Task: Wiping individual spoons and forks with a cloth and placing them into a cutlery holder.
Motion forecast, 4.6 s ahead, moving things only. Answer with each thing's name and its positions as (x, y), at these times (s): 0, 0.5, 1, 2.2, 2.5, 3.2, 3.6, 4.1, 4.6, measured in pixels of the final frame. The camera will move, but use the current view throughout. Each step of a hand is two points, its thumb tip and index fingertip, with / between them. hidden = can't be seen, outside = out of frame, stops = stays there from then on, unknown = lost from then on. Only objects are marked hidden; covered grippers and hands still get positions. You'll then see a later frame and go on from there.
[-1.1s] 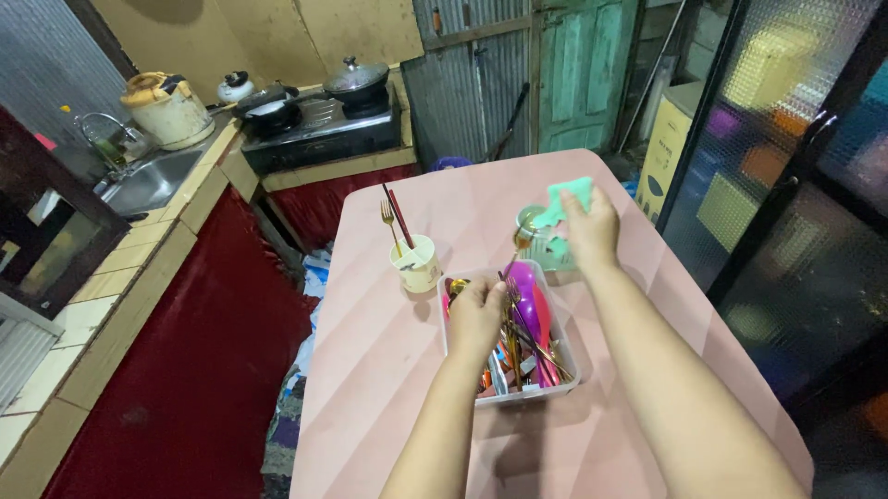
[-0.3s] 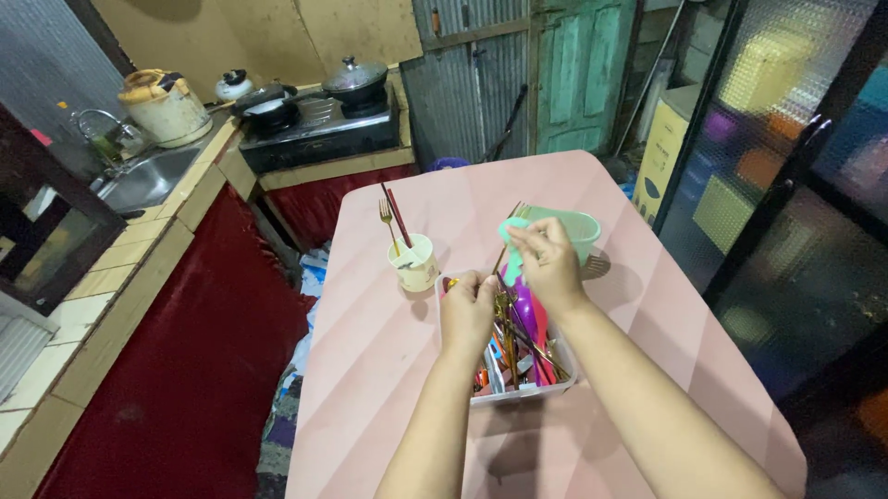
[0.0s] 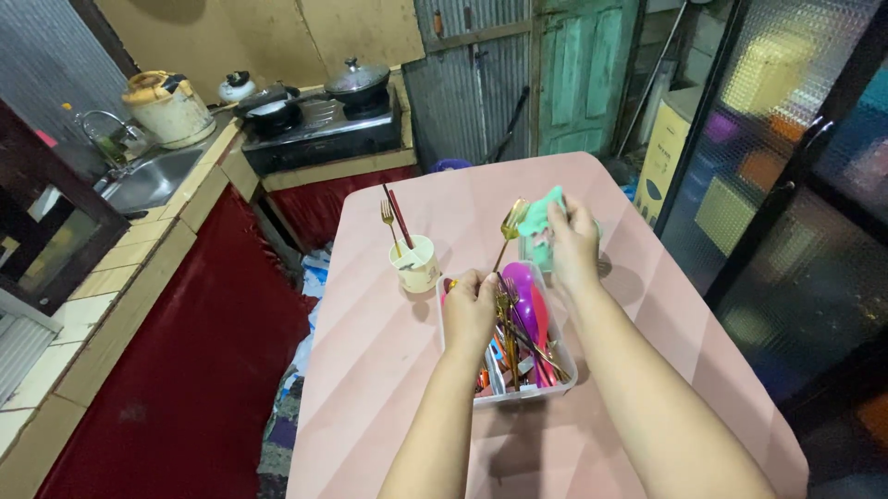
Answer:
mint green cloth: (541, 226) (532, 228) (508, 232) (531, 269) (551, 236) (558, 217) (490, 251) (567, 207) (496, 264)
gold fork: (501, 252) (513, 263) (505, 244) (453, 248) (457, 232) (487, 241) (519, 226) (464, 242) (471, 252)
left hand: (494, 276)/(492, 284) (506, 279)/(507, 287) (499, 269)/(500, 281) (395, 235)/(399, 245) (395, 249)/(400, 258) (440, 262)/(444, 265) (457, 264)/(461, 267) (414, 263)/(419, 267) (422, 252)/(425, 252)
right hand: (548, 206)/(559, 192) (534, 204)/(531, 207) (524, 200)/(516, 208) (518, 266)/(520, 267) (568, 213)/(551, 219) (572, 193)/(561, 195) (496, 233)/(494, 234) (572, 195)/(564, 195) (499, 262)/(497, 256)

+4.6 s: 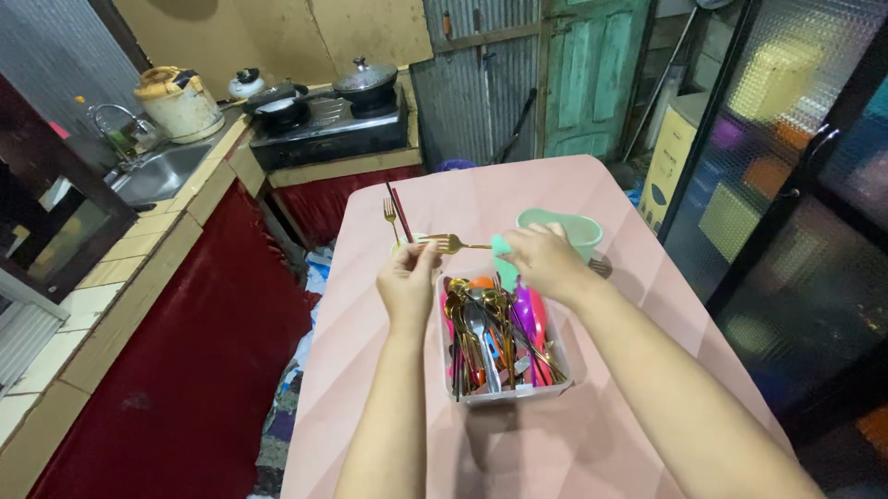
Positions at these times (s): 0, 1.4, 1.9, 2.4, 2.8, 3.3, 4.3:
mint green cloth: (505, 259) (490, 290) (515, 240) (533, 246) (549, 242) (533, 241) (388, 212)
gold fork: (480, 247) (437, 239) (521, 248) (521, 264) (523, 269) (507, 270) (385, 210)
left hand: (432, 245)/(435, 245) (455, 245)/(468, 249) (515, 278)/(522, 290) (512, 279)/(518, 296) (515, 280)/(519, 298) (498, 286)/(503, 294) (378, 215)/(381, 211)
right hand: (508, 257)/(506, 251) (486, 282)/(478, 284) (518, 223)/(514, 214) (536, 224)/(533, 224) (552, 220)/(547, 222) (527, 232)/(524, 224) (392, 215)/(380, 203)

